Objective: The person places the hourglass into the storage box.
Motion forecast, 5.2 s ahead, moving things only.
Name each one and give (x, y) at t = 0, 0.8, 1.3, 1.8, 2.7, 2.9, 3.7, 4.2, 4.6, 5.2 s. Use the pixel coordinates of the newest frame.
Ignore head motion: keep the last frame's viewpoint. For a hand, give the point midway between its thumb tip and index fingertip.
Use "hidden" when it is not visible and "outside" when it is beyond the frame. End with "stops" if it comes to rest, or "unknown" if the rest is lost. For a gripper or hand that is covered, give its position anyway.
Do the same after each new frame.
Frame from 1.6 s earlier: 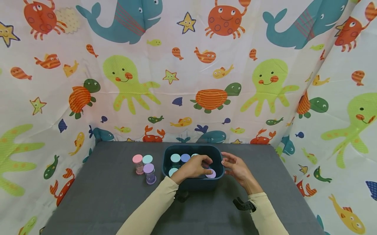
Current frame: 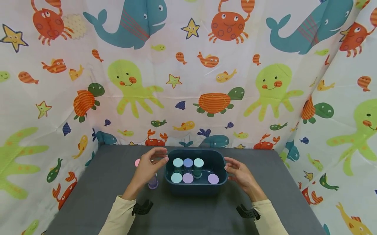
pink hourglass: (137, 163) (137, 163) (137, 163) (137, 163) (141, 169) (139, 169) (135, 162) (132, 157) (138, 151) (149, 147)
left hand: (169, 153) (141, 152) (140, 155) (140, 158) (142, 163) (142, 162) (135, 156) (132, 151) (139, 144) (151, 140)

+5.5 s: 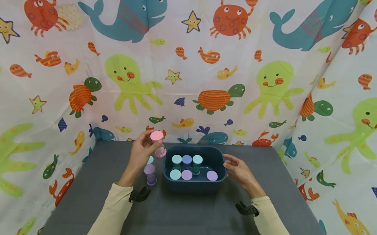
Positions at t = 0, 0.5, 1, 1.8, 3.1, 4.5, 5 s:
pink hourglass: (158, 144) (174, 143) (187, 144) (206, 146) (212, 157) (209, 161) (208, 163)
left hand: (161, 136) (177, 136) (190, 137) (208, 141) (216, 152) (211, 157) (211, 159)

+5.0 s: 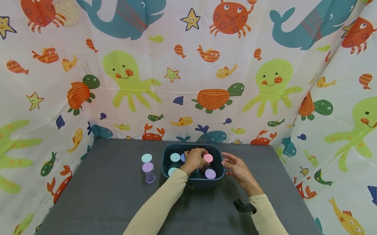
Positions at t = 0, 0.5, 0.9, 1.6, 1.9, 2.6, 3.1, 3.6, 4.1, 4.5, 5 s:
left hand: (210, 157) (210, 159) (209, 158) (206, 151) (202, 149) (182, 145) (169, 152) (149, 159) (146, 164) (145, 168) (150, 168)

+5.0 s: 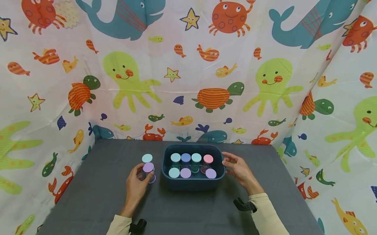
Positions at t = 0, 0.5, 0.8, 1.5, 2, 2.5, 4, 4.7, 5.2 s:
purple hourglass: (150, 173) (149, 173) (149, 174) (141, 173) (139, 166) (147, 156) (195, 158) (198, 164) (199, 167)
left hand: (151, 168) (151, 168) (151, 169) (143, 167) (141, 160) (149, 150) (198, 151) (202, 159) (204, 164)

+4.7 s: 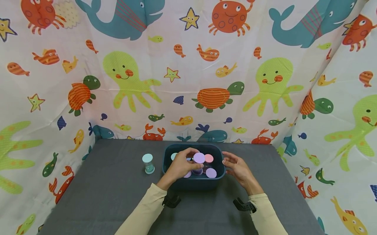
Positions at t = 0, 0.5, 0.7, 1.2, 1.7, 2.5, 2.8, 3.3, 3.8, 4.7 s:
purple hourglass: (198, 164) (200, 167) (200, 168) (198, 171) stops
left hand: (203, 159) (204, 163) (203, 166) (201, 170) (200, 172) (200, 172) (201, 170) (196, 161) (182, 156) (150, 157)

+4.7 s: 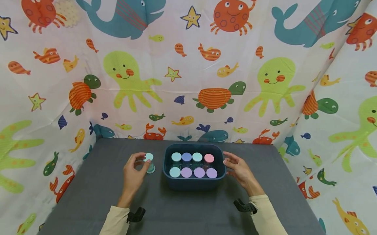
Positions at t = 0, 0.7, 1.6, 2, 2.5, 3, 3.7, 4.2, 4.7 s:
mint green hourglass: (150, 163) (150, 163) (149, 164) (149, 163) (147, 162) (149, 157) (151, 151) (155, 146) (167, 144)
left hand: (151, 156) (148, 156) (152, 157) (152, 158) (150, 155) (151, 151) (153, 144) (159, 140) (170, 138)

